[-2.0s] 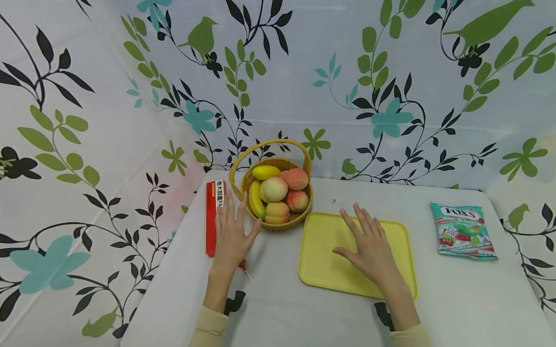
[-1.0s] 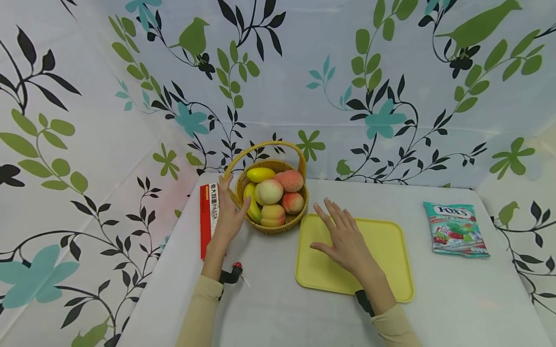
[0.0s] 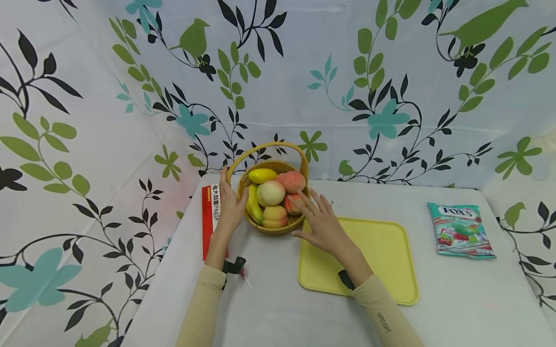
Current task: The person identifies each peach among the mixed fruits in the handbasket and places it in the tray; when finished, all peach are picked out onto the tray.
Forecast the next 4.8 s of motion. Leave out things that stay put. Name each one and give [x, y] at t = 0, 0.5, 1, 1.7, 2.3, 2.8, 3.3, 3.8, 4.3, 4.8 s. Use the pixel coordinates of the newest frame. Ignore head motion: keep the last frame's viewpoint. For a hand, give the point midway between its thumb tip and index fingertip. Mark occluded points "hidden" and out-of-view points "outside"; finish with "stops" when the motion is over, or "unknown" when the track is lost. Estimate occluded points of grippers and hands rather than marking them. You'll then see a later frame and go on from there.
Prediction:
pink speckled peach: [292, 181] [292, 181] [287, 179] [289, 179] [291, 181] [296, 185] [307, 195] [322, 209] [324, 219] [323, 221]
right hand: [287, 216] [273, 194] [275, 191] [279, 181] [282, 183] [287, 187] [297, 197] [311, 208] [314, 216] [312, 218]

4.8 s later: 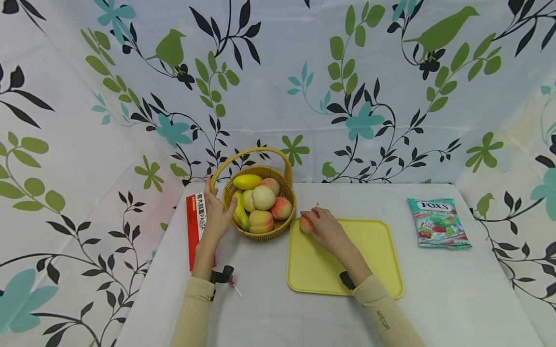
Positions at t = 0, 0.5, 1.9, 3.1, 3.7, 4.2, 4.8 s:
right hand: [299, 221] [298, 222] [275, 208] [252, 200] [250, 198] [252, 199] [259, 207]

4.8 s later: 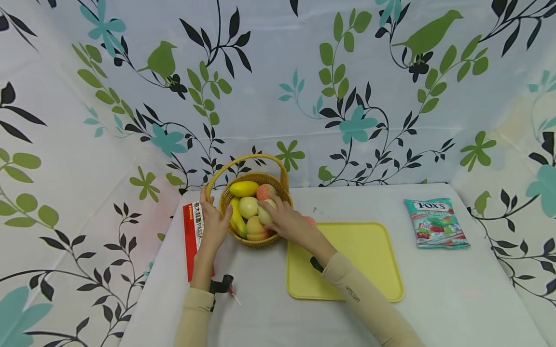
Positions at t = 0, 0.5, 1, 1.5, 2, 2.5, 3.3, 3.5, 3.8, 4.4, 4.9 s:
pale cream peach: [268, 212] [285, 220] [318, 228] [347, 231] [347, 233] [339, 231] stops
right hand: [256, 214] [275, 222] [307, 228] [336, 229] [335, 232] [327, 230] [332, 228] [336, 228] [329, 222] [266, 208] [249, 202]

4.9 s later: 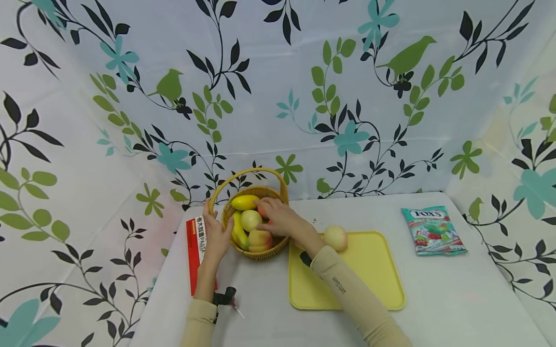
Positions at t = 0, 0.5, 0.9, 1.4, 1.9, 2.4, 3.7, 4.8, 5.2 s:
red-blushed peach: [277, 227] [277, 227] [276, 229] [276, 229] [276, 228] [276, 228] [288, 217] [364, 228] [379, 233]
right hand: [251, 214] [255, 221] [257, 223] [257, 228] [261, 228] [266, 230] [277, 222] [352, 227] [365, 230]

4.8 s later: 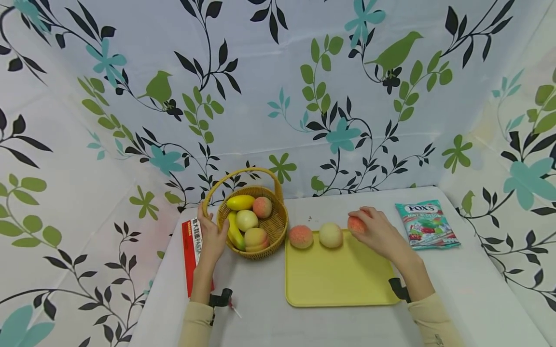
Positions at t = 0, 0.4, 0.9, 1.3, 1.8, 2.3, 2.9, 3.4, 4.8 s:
red-blushed peach: [358, 225] [373, 229] [375, 233] [371, 234] [366, 239] [364, 244] stops
right hand: [345, 223] [359, 226] [361, 232] [358, 233] [349, 240] [345, 242] [339, 237] [310, 227] [241, 238]

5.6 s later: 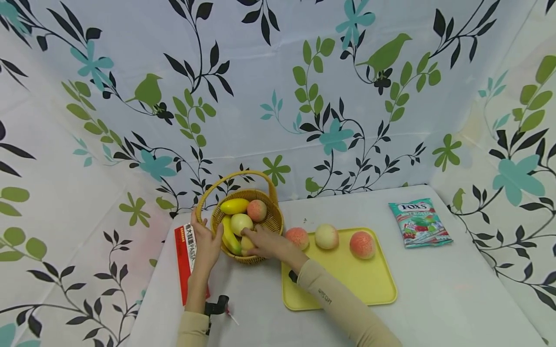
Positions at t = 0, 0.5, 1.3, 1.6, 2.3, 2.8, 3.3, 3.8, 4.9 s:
yellow-orange peach: [251, 245] [254, 241] [268, 232] [283, 230] [311, 247] [305, 268] [297, 279] [291, 277] [293, 277]
right hand: [239, 244] [241, 240] [255, 229] [270, 228] [299, 244] [293, 269] [286, 277] [280, 277] [262, 228]

